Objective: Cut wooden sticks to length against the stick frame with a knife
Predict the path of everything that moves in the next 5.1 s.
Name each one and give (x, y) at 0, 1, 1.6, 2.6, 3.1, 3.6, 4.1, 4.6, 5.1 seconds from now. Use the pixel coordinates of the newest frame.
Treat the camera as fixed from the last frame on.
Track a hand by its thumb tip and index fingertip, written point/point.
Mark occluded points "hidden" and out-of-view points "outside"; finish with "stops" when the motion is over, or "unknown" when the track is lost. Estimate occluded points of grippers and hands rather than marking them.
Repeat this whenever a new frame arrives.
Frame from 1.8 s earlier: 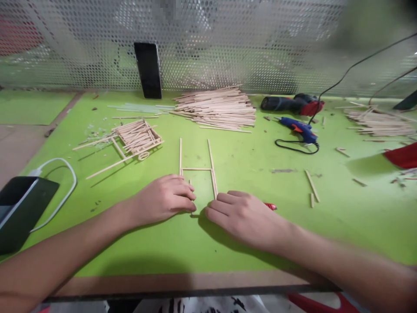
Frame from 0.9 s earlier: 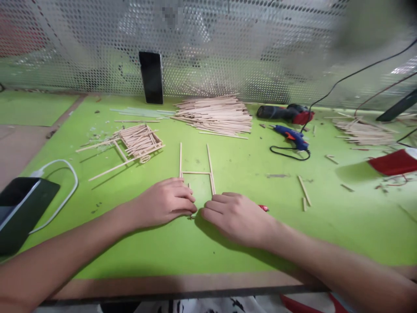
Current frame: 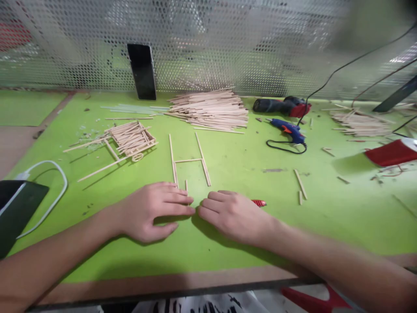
red utility knife: (257, 203) (254, 203) (254, 203) (245, 203) (244, 203) (240, 204) (246, 205) (240, 206) (241, 205)
short wooden stick: (187, 191) (185, 196) (185, 199) (179, 197) (179, 196) (178, 190) stops
left hand: (176, 221)/(194, 214) (173, 228)/(193, 219) (171, 231)/(198, 202) (170, 235)/(194, 193) (169, 232)/(192, 196) (167, 227)/(191, 201) (168, 229)/(194, 205) (174, 225)/(193, 194) (181, 214)/(198, 190)
right hand: (202, 213)/(204, 217) (199, 213)/(203, 220) (198, 214)/(200, 218) (191, 214)/(193, 217) (189, 214)/(190, 217) (185, 215)/(187, 217) (189, 214)/(191, 215) (183, 216)/(184, 216) (183, 219)/(185, 217)

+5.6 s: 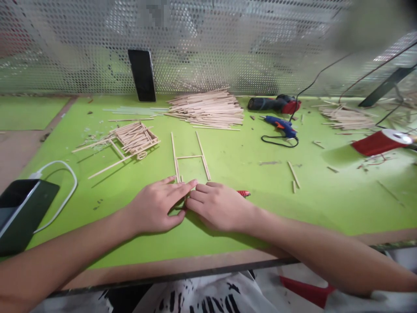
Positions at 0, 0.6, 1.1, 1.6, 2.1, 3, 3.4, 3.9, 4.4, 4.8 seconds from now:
red utility knife: (242, 194) (239, 194) (239, 195) (241, 194) (243, 195) (247, 191) (246, 190) (236, 187) (230, 189) (235, 187)
short wooden stick: (182, 180) (183, 179) (183, 178) (183, 179) (183, 179) (184, 195) (182, 188) (183, 189) (179, 189) (180, 192)
left hand: (183, 207)/(201, 178) (181, 207)/(198, 184) (182, 205)/(198, 183) (183, 203)/(197, 185) (185, 203)/(198, 186) (185, 203)/(198, 188) (176, 207)/(191, 200) (177, 207)/(192, 200) (174, 207)/(185, 201) (175, 206)/(183, 204)
right hand: (190, 209)/(190, 207) (188, 209)/(186, 205) (190, 208)/(188, 206) (192, 207)/(191, 207) (194, 208)/(192, 206) (201, 202)/(202, 205) (198, 202)/(199, 203) (195, 204)/(195, 207) (189, 206)/(191, 208) (191, 204)/(190, 206)

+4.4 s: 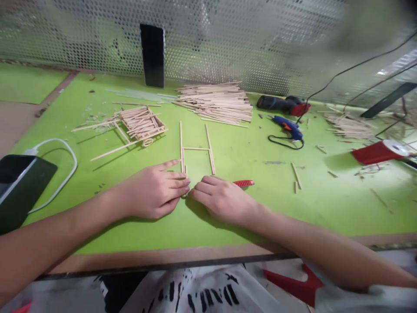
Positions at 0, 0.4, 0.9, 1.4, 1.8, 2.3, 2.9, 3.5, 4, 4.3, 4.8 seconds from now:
red utility knife: (240, 184) (243, 181) (258, 157) (256, 144) stops
short wooden stick: (186, 180) (187, 183) (190, 187) (195, 205) (198, 189) (200, 190) (200, 188) (202, 184) (203, 183) (202, 182) (197, 185)
left hand: (181, 198)/(191, 193) (182, 197)/(189, 196) (185, 201)/(193, 198) (182, 190)/(194, 189) (180, 182)/(193, 181) (190, 200)/(197, 193) (189, 196)/(198, 193) (188, 182)/(185, 180) (132, 121)/(134, 124) (114, 114)/(115, 102) (187, 185)/(189, 178)
right hand: (195, 198)/(196, 201) (198, 197)/(196, 198) (235, 145)/(232, 144) (197, 202)/(195, 197) (200, 190)/(205, 190) (209, 189)/(210, 193) (209, 188)/(210, 191) (204, 185)/(214, 188) (204, 183)/(212, 188) (205, 182)/(209, 187) (203, 185)/(206, 188)

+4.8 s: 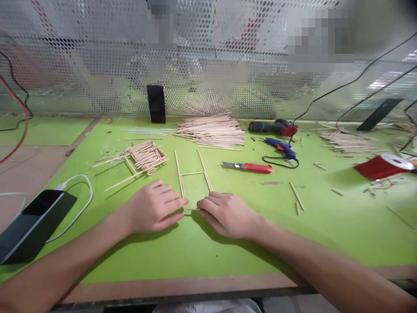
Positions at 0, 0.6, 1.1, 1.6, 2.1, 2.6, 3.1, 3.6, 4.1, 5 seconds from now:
short wooden stick: (194, 210) (194, 209) (198, 207) (192, 212) (191, 213) (189, 226) hidden hidden hidden hidden
H-shaped stick frame: (192, 173) (192, 173) (201, 192) (201, 196) (200, 196) stops
left hand: (183, 210)/(186, 203) (186, 207)/(189, 191) (184, 213)/(193, 206) (188, 208)/(192, 194) (189, 208)/(192, 194) (191, 214)/(195, 203) (173, 190)/(174, 192) (141, 154)/(139, 150) (159, 151)/(162, 150) (155, 151)/(158, 151)
right hand: (199, 209)/(203, 212) (201, 203)/(198, 204) (200, 211)/(193, 208) (198, 217)/(189, 211) (198, 215)/(187, 210) (194, 221)/(196, 220) (205, 197)/(201, 190) (204, 202)/(201, 196) (203, 208)/(200, 204) (202, 212)/(200, 209)

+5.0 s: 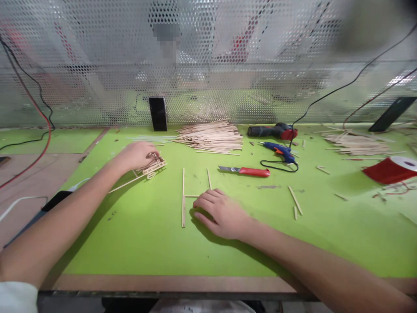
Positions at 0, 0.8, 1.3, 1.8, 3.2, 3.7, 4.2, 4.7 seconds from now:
left hand: (154, 156)/(158, 157) (157, 159)/(159, 161) (154, 160)/(161, 162) (157, 157)/(158, 160) (148, 150)/(155, 151) (144, 143)/(148, 148) (144, 160)/(142, 160) (163, 164)/(154, 155)

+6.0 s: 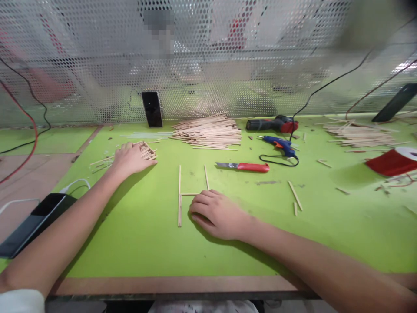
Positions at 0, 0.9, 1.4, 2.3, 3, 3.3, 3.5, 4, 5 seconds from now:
left hand: (157, 160)/(141, 149) (156, 159)/(147, 157) (160, 159)/(147, 158) (157, 156)/(146, 162) (137, 158)/(131, 155) (136, 160)/(129, 156) (138, 161)/(132, 153) (139, 146)/(133, 146) (132, 153)/(128, 159)

